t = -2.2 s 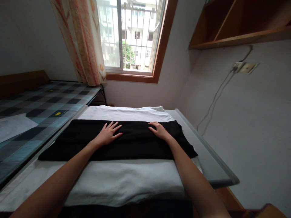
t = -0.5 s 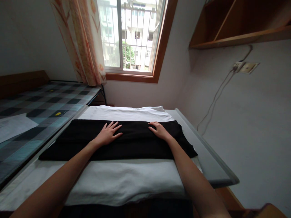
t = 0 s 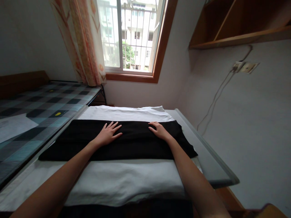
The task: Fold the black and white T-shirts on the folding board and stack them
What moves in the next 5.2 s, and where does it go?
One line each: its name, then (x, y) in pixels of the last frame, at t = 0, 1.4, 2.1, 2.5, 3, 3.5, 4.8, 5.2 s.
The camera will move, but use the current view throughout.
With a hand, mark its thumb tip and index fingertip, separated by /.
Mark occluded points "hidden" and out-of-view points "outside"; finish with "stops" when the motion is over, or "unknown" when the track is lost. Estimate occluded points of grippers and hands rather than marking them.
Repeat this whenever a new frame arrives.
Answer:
right hand: (149, 128)/(147, 125) (149, 128)/(147, 125) (147, 125)/(145, 121) (141, 132)/(140, 124) unknown

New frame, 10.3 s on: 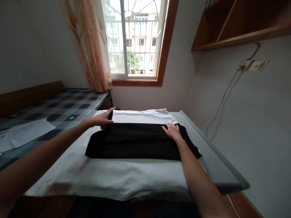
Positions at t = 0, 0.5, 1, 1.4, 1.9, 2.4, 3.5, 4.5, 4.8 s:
left hand: (113, 123)/(113, 111) (131, 130)/(131, 121) (130, 127)/(129, 118) (133, 133)/(133, 126) (135, 132)/(133, 128) (137, 133)/(138, 128) stops
right hand: (162, 127)/(164, 124) (163, 127)/(164, 124) (163, 127)/(164, 124) (163, 127)/(165, 124) (163, 127)/(164, 124) (152, 129)/(153, 123) (182, 132)/(188, 136) (163, 122)/(163, 120) (149, 125)/(148, 125)

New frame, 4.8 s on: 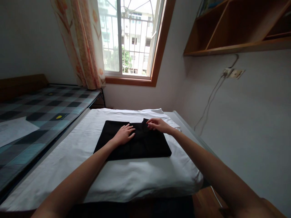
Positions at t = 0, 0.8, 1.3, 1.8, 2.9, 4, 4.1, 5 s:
black T-shirt: (135, 140) (133, 137) (132, 136) (131, 137) (131, 141) (131, 140) (132, 140) (134, 132)
left hand: (135, 134)/(136, 130) (153, 158)/(157, 149) (149, 147)/(151, 145) (144, 153)/(149, 151) (130, 136)/(131, 131) (112, 123)/(106, 127) (114, 124)/(109, 127) (116, 122)/(112, 116)
right hand: (148, 125)/(147, 125) (146, 120)/(147, 122) (145, 115)/(146, 117) (139, 118)/(140, 121) (134, 128)/(133, 124) (151, 123)/(155, 129) (151, 124)/(152, 129) (150, 124)/(152, 120)

